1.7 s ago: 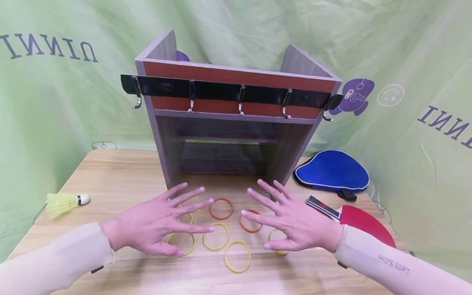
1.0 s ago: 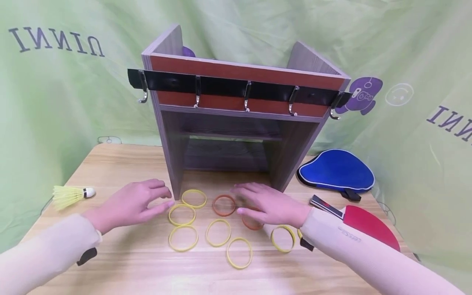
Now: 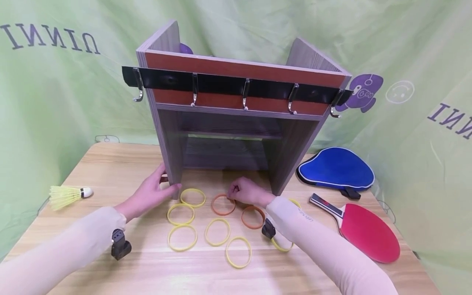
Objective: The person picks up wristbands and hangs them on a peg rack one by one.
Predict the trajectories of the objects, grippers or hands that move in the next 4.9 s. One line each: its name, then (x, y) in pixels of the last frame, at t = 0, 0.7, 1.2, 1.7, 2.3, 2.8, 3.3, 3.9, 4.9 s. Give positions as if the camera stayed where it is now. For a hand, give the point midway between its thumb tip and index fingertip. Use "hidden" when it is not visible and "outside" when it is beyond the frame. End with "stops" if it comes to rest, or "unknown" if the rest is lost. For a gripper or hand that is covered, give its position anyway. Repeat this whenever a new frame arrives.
orange wristband: (223, 205) (224, 202) (213, 194) (183, 185) (151, 133) (139, 113) (140, 119) (143, 117) (143, 117)
right hand: (230, 199) (231, 197) (221, 190) (196, 182) (170, 140) (156, 126) (153, 134) (163, 141) (206, 183)

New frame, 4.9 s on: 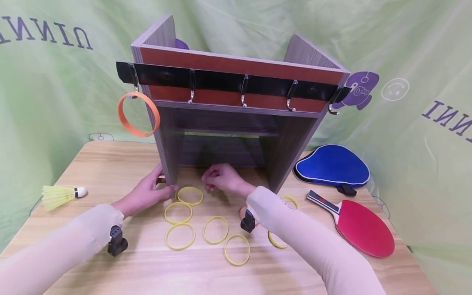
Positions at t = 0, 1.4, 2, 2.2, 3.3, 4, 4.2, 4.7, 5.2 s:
yellow wristband: (190, 195) (192, 195) (193, 193) (193, 194) (194, 176) (197, 114) (197, 112) (194, 117) (192, 117)
right hand: (203, 181) (205, 196) (202, 191) (202, 192) (208, 177) (217, 127) (216, 125) (208, 131) (206, 133)

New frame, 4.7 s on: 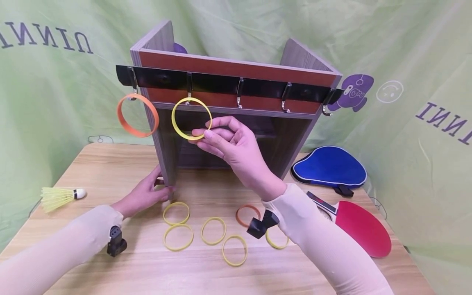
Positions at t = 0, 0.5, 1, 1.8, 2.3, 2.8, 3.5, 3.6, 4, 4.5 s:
yellow wristband: (176, 213) (176, 213) (176, 213) (176, 213) (177, 213) (185, 210) (195, 204) (197, 201) (204, 184) (222, 160)
right hand: (205, 132) (204, 134) (195, 169) (188, 206) (189, 208) (192, 204) (204, 198) (207, 195) (216, 179) (236, 155)

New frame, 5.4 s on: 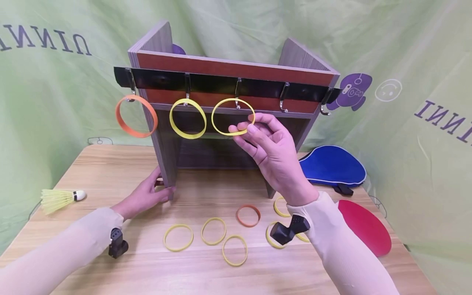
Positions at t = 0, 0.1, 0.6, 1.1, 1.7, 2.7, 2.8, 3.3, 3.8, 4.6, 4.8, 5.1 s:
orange wristband: (248, 216) (248, 216) (248, 216) (248, 216) (248, 216) (249, 216) (249, 216) (249, 215) (248, 213) (250, 192) (258, 182) (273, 159)
right hand: (250, 125) (248, 125) (247, 128) (249, 134) (246, 187) (254, 213) (254, 213) (255, 210) (256, 209) (261, 191) (270, 180) (287, 158)

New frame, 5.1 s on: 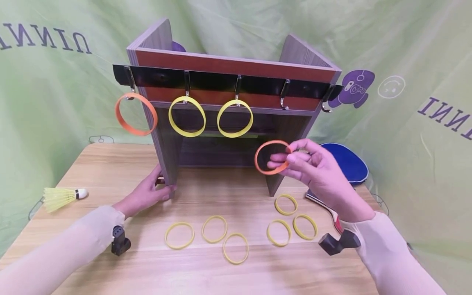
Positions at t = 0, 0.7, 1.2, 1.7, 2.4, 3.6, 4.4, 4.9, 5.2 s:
orange wristband: (274, 157) (286, 121) (280, 123) stops
yellow wristband: (215, 229) (215, 229) (215, 229) (215, 229) (215, 229) (217, 225) (219, 221) (235, 206) (263, 188)
right hand: (288, 156) (301, 126) (290, 133) (261, 159) (221, 211) (224, 219) (227, 216) (245, 202) (274, 185)

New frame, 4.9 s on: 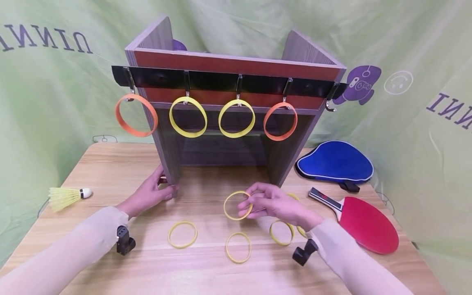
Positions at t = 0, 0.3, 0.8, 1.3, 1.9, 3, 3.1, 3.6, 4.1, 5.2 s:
yellow wristband: (237, 206) (265, 188) (307, 150) (325, 126) (318, 125) (323, 123) stops
yellow wristband: (183, 234) (183, 234) (183, 234) (183, 234) (183, 234) (183, 234) (183, 234) (183, 234) (182, 237) (184, 223)
right hand: (248, 201) (277, 185) (322, 149) (341, 126) (328, 128) (220, 201) (208, 210) (187, 226) (188, 227) (194, 217)

